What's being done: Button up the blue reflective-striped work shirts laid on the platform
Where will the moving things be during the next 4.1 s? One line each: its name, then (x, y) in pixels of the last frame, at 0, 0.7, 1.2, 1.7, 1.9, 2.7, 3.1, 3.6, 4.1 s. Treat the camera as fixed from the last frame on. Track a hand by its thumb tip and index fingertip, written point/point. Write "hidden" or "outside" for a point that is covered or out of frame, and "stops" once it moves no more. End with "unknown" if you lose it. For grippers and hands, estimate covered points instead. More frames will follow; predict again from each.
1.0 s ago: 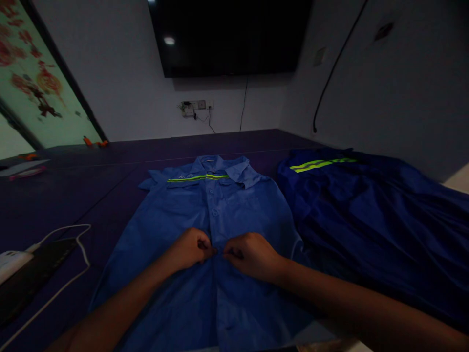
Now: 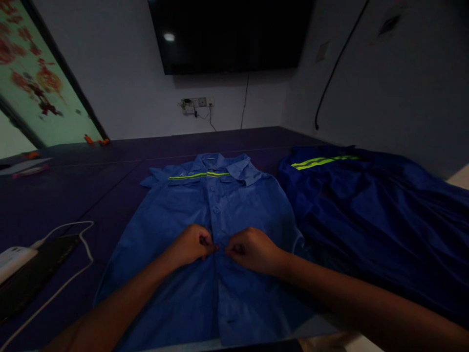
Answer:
left hand: (219, 250)/(210, 254) (220, 252)/(214, 245) (217, 251)/(217, 251) stops
right hand: (232, 253)/(227, 257) (231, 257)/(237, 262) (231, 257)/(238, 264) (231, 257)/(237, 263) (232, 256)/(236, 263) (233, 257)/(236, 263) (233, 257)/(233, 262) stops

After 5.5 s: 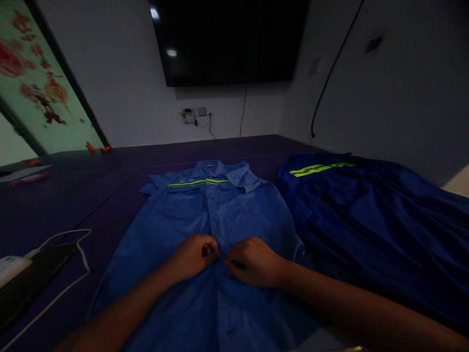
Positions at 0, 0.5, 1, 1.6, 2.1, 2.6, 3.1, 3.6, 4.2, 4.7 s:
left hand: (220, 255)/(218, 259) (220, 253)/(218, 259) (214, 260)/(217, 259) (215, 259)/(217, 257) (216, 258)/(218, 257) (217, 258)/(218, 256) (222, 250)/(215, 252) (226, 257)/(210, 263) (223, 349)/(224, 316) (233, 349)/(220, 327)
right hand: (230, 266)/(232, 272) (230, 265)/(233, 272) (231, 264)/(235, 272) (231, 265)/(233, 273) (230, 262)/(229, 272) (227, 268)/(230, 277) (227, 270)/(231, 277) (228, 266)/(232, 273) (234, 351)/(241, 314) (236, 327)/(242, 318)

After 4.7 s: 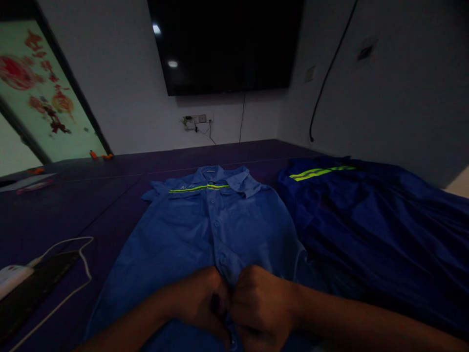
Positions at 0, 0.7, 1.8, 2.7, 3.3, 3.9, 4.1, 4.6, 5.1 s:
left hand: outside/(222, 338) (237, 351)/(230, 333) (227, 291)/(223, 279) outside/(234, 340) (236, 341)/(236, 338) (225, 257)/(219, 257) (227, 268)/(221, 263) (220, 264)/(221, 262) (226, 269)/(215, 281)
right hand: (239, 338)/(244, 329) (238, 275)/(255, 283) (225, 263)/(238, 269) (226, 266)/(236, 270) (225, 265)/(238, 268) (223, 264)/(239, 269) (224, 266)/(236, 271) (226, 263)/(238, 268) (226, 252)/(242, 262)

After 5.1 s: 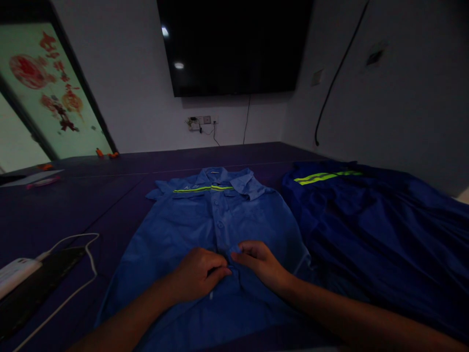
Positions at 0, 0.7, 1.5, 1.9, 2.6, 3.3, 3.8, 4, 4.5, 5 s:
left hand: (230, 271)/(218, 282) (227, 272)/(225, 270) (228, 270)/(231, 250) (232, 274)/(228, 260) (228, 269)/(225, 270) (229, 269)/(222, 270) stops
right hand: (231, 253)/(246, 264) (229, 255)/(244, 268) (226, 271)/(245, 277) (228, 267)/(236, 277) (230, 273)/(225, 274) (231, 275)/(232, 264) (231, 274)/(233, 270) (231, 273)/(233, 271) (232, 274)/(232, 269) (230, 272)/(238, 276)

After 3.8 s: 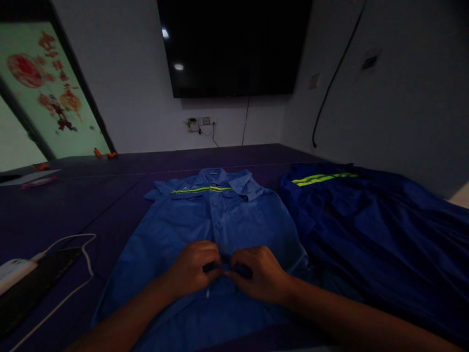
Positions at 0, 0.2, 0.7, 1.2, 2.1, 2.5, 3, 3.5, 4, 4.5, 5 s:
left hand: (226, 270)/(218, 272) (227, 272)/(218, 272) (227, 272)/(218, 273) (226, 270)/(217, 273) (224, 268)/(219, 273) (226, 270)/(215, 278) (226, 272)/(212, 277) (225, 270)/(211, 278) (224, 268)/(210, 278) (224, 267)/(210, 275) (224, 266)/(213, 273)
right hand: (228, 275)/(231, 271) (228, 274)/(231, 271) (230, 275)/(230, 270) (228, 272)/(236, 277) (234, 273)/(241, 280) (234, 274)/(240, 281) (235, 272)/(242, 282) (234, 274)/(239, 284) (234, 272)/(240, 283) (234, 271)/(237, 280) (235, 269)/(237, 280)

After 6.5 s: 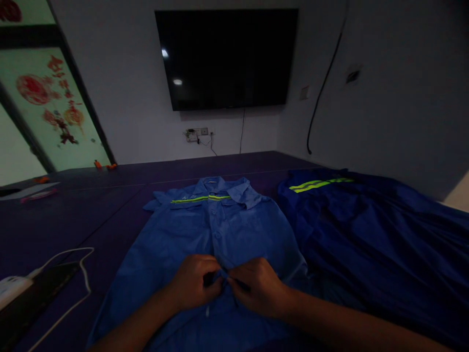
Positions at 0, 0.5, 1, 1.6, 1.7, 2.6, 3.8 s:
left hand: (223, 281)/(222, 284) (220, 278)/(218, 286) (227, 294)/(219, 284) (221, 314)/(216, 316) (222, 306)/(217, 330) (200, 221)/(190, 209) (183, 191)/(181, 192)
right hand: (233, 279)/(236, 292) (228, 290)/(235, 290) (232, 280)/(226, 276) (229, 327)/(233, 318) (228, 323)/(233, 321) (230, 216)/(234, 203) (247, 187)/(247, 187)

